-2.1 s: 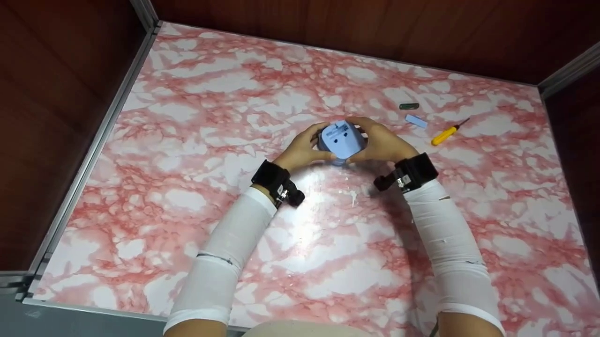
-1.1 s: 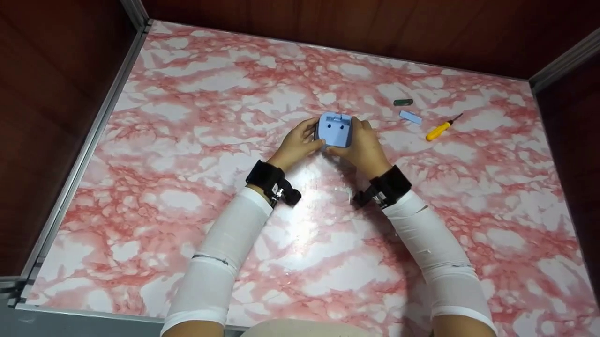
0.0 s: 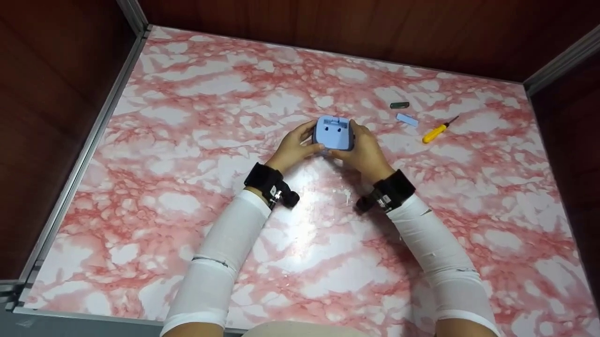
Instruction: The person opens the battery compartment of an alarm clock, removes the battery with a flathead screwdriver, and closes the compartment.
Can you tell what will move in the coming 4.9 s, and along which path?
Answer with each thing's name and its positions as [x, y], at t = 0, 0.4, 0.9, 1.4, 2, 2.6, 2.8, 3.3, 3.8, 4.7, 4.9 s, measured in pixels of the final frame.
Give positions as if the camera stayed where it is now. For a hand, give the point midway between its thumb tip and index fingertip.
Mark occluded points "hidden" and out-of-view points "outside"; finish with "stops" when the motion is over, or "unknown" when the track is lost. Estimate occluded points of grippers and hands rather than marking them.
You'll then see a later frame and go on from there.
light blue battery cover: [407, 120] [407, 120] [407, 120] [404, 117] [403, 117] [401, 119] [401, 118] [400, 118] [399, 119] [376, 122] [372, 122]
right hand: [347, 133] [350, 129] [378, 123] [404, 114] [404, 115] [402, 117] [403, 116] [405, 115] [408, 115] [383, 115] [379, 115]

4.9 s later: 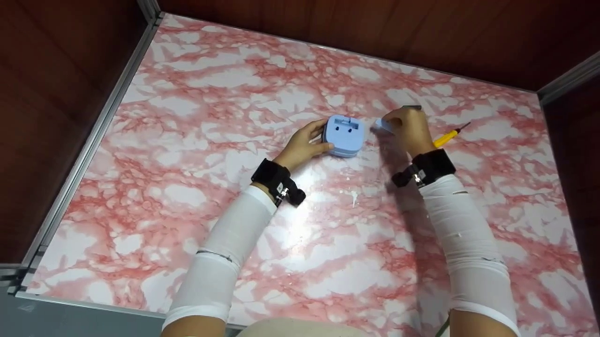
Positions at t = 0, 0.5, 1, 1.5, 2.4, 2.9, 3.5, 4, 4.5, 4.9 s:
light blue battery cover: [383, 124] [374, 123] [358, 119] [350, 119] [345, 122] [343, 121] [341, 122] stops
right hand: [391, 117] [379, 115] [364, 113] [357, 111] [350, 115] stops

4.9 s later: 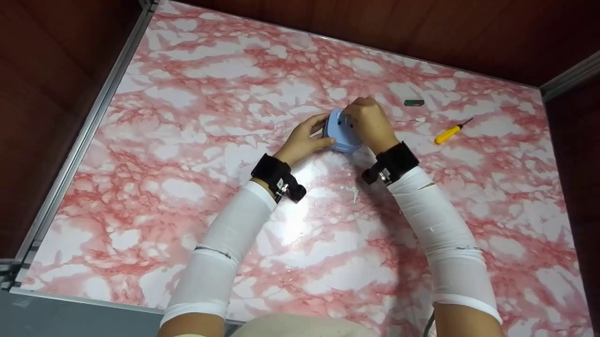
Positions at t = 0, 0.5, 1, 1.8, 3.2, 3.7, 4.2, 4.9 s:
right hand: [352, 111] [350, 113] [349, 113] [366, 115] [361, 130] [362, 128] [364, 126] [369, 125]

